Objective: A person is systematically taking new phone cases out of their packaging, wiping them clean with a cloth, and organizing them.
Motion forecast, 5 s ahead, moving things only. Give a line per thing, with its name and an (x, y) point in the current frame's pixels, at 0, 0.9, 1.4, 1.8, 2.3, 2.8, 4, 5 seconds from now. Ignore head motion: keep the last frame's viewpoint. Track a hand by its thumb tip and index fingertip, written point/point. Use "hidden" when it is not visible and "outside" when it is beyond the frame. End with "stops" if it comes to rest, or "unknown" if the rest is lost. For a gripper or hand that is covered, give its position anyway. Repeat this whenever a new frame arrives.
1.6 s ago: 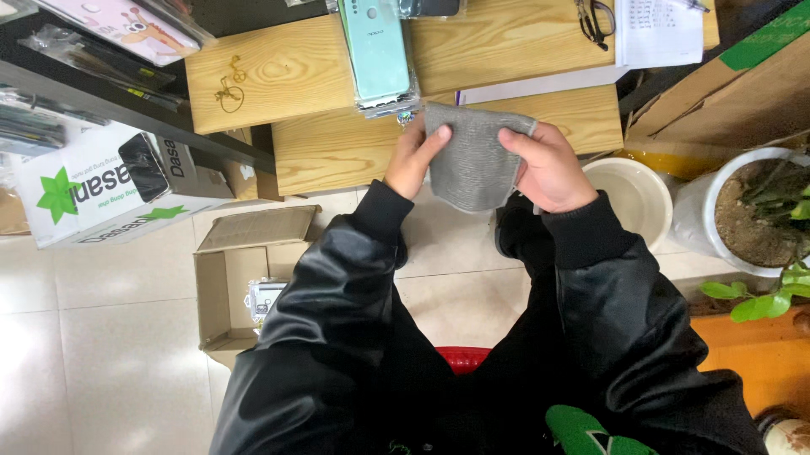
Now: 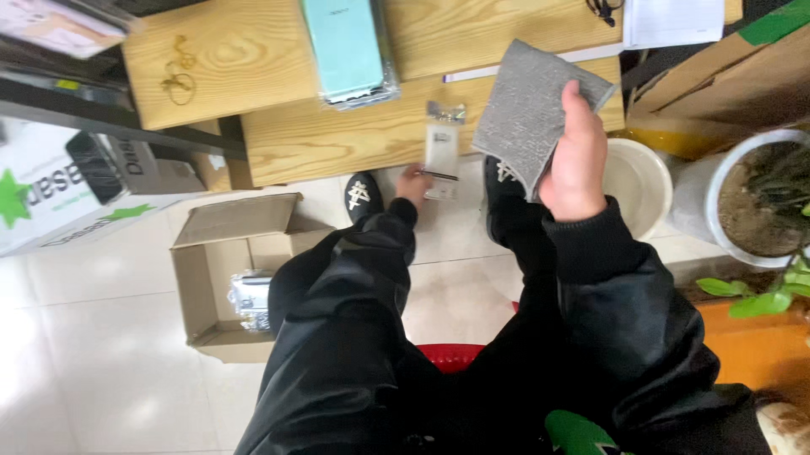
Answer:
gray cleaning cloth: (534, 114) (451, 122) (432, 146) (404, 185) (411, 213) (359, 145) (406, 197) (468, 142)
packaged clear phone case marked A31: (442, 152) (416, 114) (440, 141) (386, 122) (302, 111) (380, 152) (259, 114) (354, 145)
left hand: (434, 192)/(434, 179) (423, 187)/(414, 115) (417, 200)/(439, 156) (337, 145)/(396, 129) (275, 107)/(308, 73) (370, 165)/(393, 134) (197, 126)/(223, 84) (415, 163)/(397, 135)
right hand: (576, 86)/(553, 81) (429, 187)/(421, 117) (395, 220)/(378, 156) (377, 254)/(353, 207) (419, 206)/(395, 188) (339, 215)/(333, 132) (419, 167)/(428, 161) (470, 162)/(472, 113)

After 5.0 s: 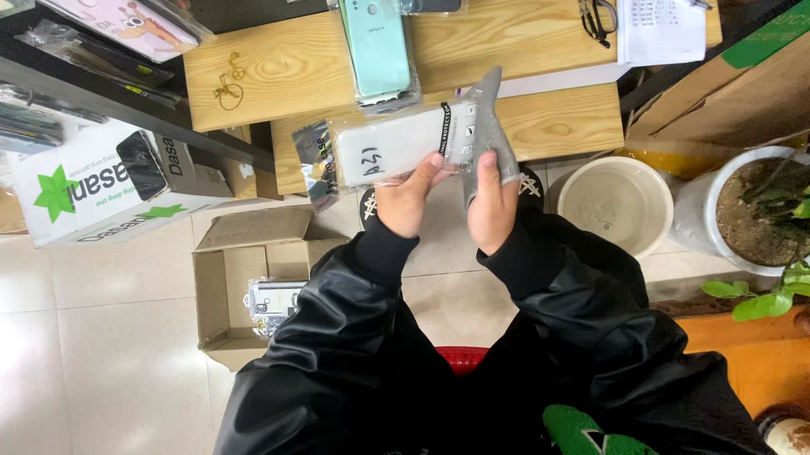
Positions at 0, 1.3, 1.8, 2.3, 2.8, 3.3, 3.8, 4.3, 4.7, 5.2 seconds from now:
gray cleaning cloth: (491, 133) (471, 135) (513, 108) (467, 151) (487, 108) (450, 141) (407, 190) (493, 150) (466, 152) (420, 202)
packaged clear phone case marked A31: (390, 144) (404, 137) (437, 131) (406, 107) (441, 131) (446, 134) (367, 108) (380, 135) (449, 164) (405, 137)
left hand: (442, 160)/(427, 137) (439, 157)/(432, 134) (449, 174)/(443, 141) (413, 143)/(406, 111) (435, 154)/(440, 122) (402, 136)/(440, 133) (335, 115)/(378, 94) (342, 122)/(401, 120) (439, 157)/(437, 114) (394, 136)/(384, 101)
right hand: (493, 147)/(494, 111) (477, 134)/(466, 112) (520, 129)/(511, 103) (455, 155)/(446, 120) (466, 156)/(471, 104) (420, 197)/(409, 146) (404, 241)/(381, 207) (514, 134)/(518, 128) (479, 205)/(450, 130) (436, 265)/(398, 204)

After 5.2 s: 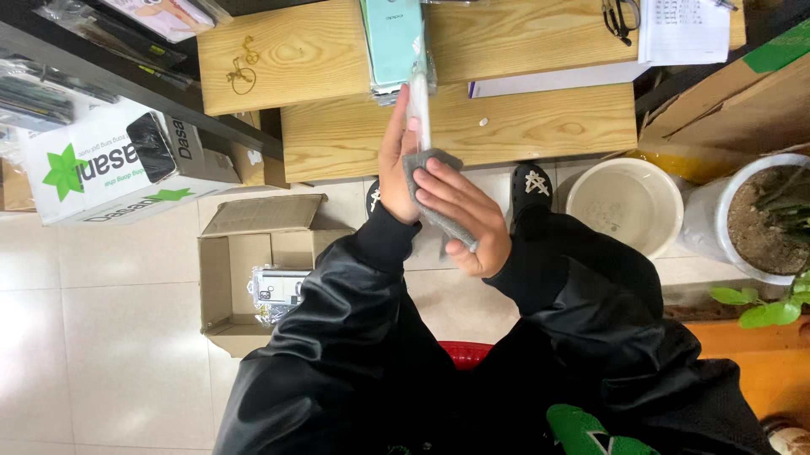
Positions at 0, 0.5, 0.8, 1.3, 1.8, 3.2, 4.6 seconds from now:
gray cleaning cloth: (437, 192) (503, 156) (481, 141) (423, 198) (443, 232) (471, 167) (450, 160)
packaged clear phone case marked A31: (421, 126) (433, 135) (458, 161) (403, 126) (361, 117) (380, 113) (406, 85)
left hand: (410, 124)/(401, 88) (420, 124)/(414, 91) (452, 137)/(459, 108) (393, 112)/(385, 90) (342, 96)/(367, 103) (430, 122)/(415, 104) (387, 108)/(434, 96)
right hand: (452, 255)/(414, 193) (556, 158)/(541, 139) (514, 186)/(464, 120) (437, 261)/(403, 196) (476, 212)/(443, 202) (478, 152)/(473, 121) (412, 215)/(404, 174)

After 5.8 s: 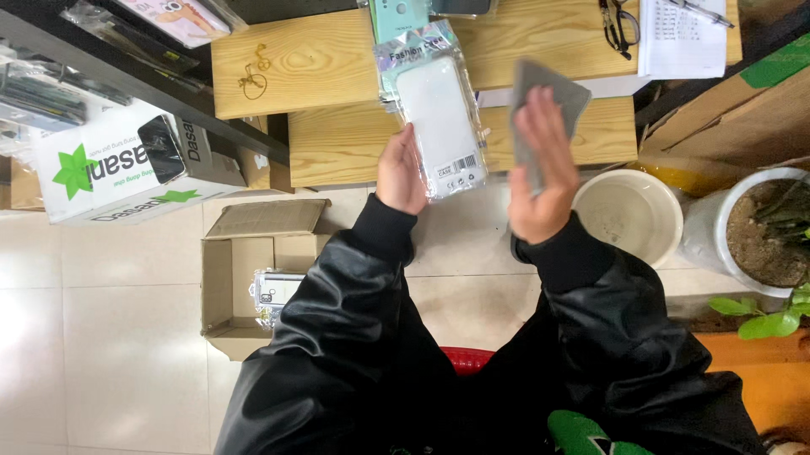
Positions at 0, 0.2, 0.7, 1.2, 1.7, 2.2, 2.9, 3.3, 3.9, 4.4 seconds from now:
gray cleaning cloth: (547, 116) (450, 177) (498, 130) (484, 130) (482, 150) (482, 154) (455, 156) (502, 146) (499, 150) (474, 174)
packaged clear phone case marked A31: (434, 116) (435, 103) (486, 130) (475, 181) hidden hidden hidden (469, 195) (398, 129) (441, 140)
left hand: (412, 119)/(430, 110) (403, 125)/(448, 112) (460, 152)/(476, 122) (466, 177)/(480, 141) (473, 182)/(478, 182) (468, 180)/(480, 183) (459, 159)/(472, 121) (473, 182)/(485, 140) (361, 112)/(376, 108) (432, 121)/(441, 118)
right hand: (512, 169)/(514, 114) (411, 221)/(407, 178) (467, 175)/(468, 119) (465, 173)/(460, 118) (461, 182)/(445, 147) (453, 191)/(437, 154) (460, 198)/(441, 141) (499, 135)/(494, 106) (489, 168)/(485, 134) (473, 161)/(475, 126)

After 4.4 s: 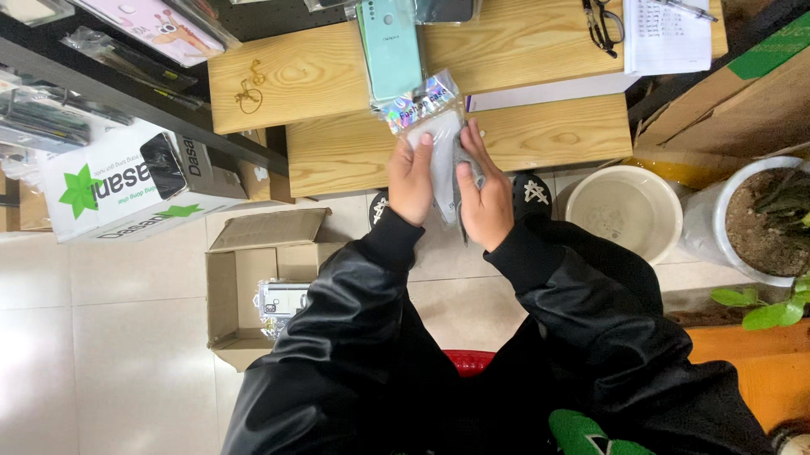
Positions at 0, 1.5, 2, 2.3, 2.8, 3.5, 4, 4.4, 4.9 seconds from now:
gray cleaning cloth: (466, 177) (466, 174) (530, 113) (471, 132) (446, 152) (434, 190) (500, 133) (535, 118) (432, 196)
packaged clear phone case marked A31: (433, 145) (475, 118) (466, 135) (460, 138) (425, 115) (409, 115) (481, 152) (494, 168) (413, 118)
left hand: (423, 128)/(431, 124) (441, 153)/(459, 133) (463, 181)/(456, 124) (437, 159)/(461, 146) (396, 124)/(427, 114) (390, 126)/(418, 109) (481, 169)/(484, 135) (493, 188)/(456, 122) (387, 127)/(411, 116)
right hand: (463, 165)/(464, 130) (460, 174)/(445, 136) (544, 123)/(534, 105) (449, 172)/(438, 127) (442, 195)/(424, 178) (435, 207)/(426, 169) (494, 149)/(501, 96) (567, 105)/(542, 92) (408, 249)/(396, 202)

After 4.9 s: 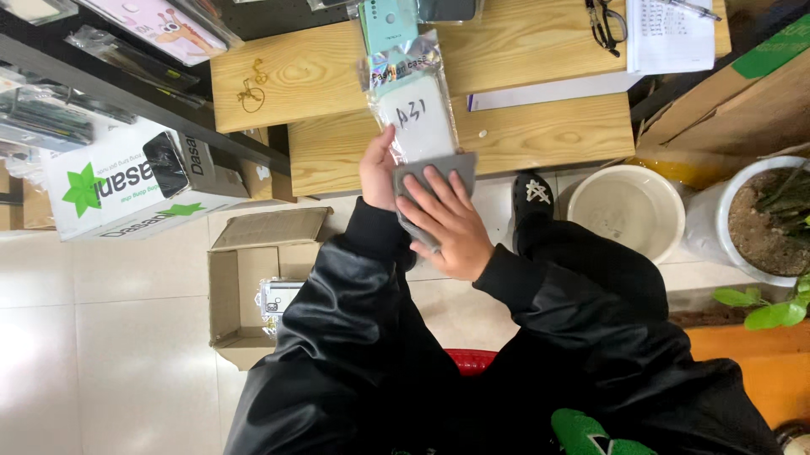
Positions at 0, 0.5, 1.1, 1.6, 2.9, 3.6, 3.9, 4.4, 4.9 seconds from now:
gray cleaning cloth: (433, 193) (484, 131) (474, 156) (478, 141) (488, 157) (521, 78) (520, 65) stops
packaged clear phone case marked A31: (414, 116) (466, 166) (403, 130) (463, 156) (457, 173) (449, 174) (432, 130) (389, 58) (389, 37)
left hand: (388, 125)/(412, 114) (444, 151)/(469, 134) (398, 130)/(411, 106) (463, 166)/(458, 115) (474, 176)/(480, 170) (459, 151)/(462, 135) (429, 109)/(425, 110) (385, 19)/(361, 47) (380, 22)/(372, 47)
right hand: (408, 247)/(397, 199) (462, 169)/(463, 115) (456, 207)/(443, 153) (466, 173)/(468, 113) (487, 148)/(462, 133) (566, 47)/(533, 46) (550, 54)/(563, 60) (434, 98)/(435, 91) (399, 47)/(419, 42)

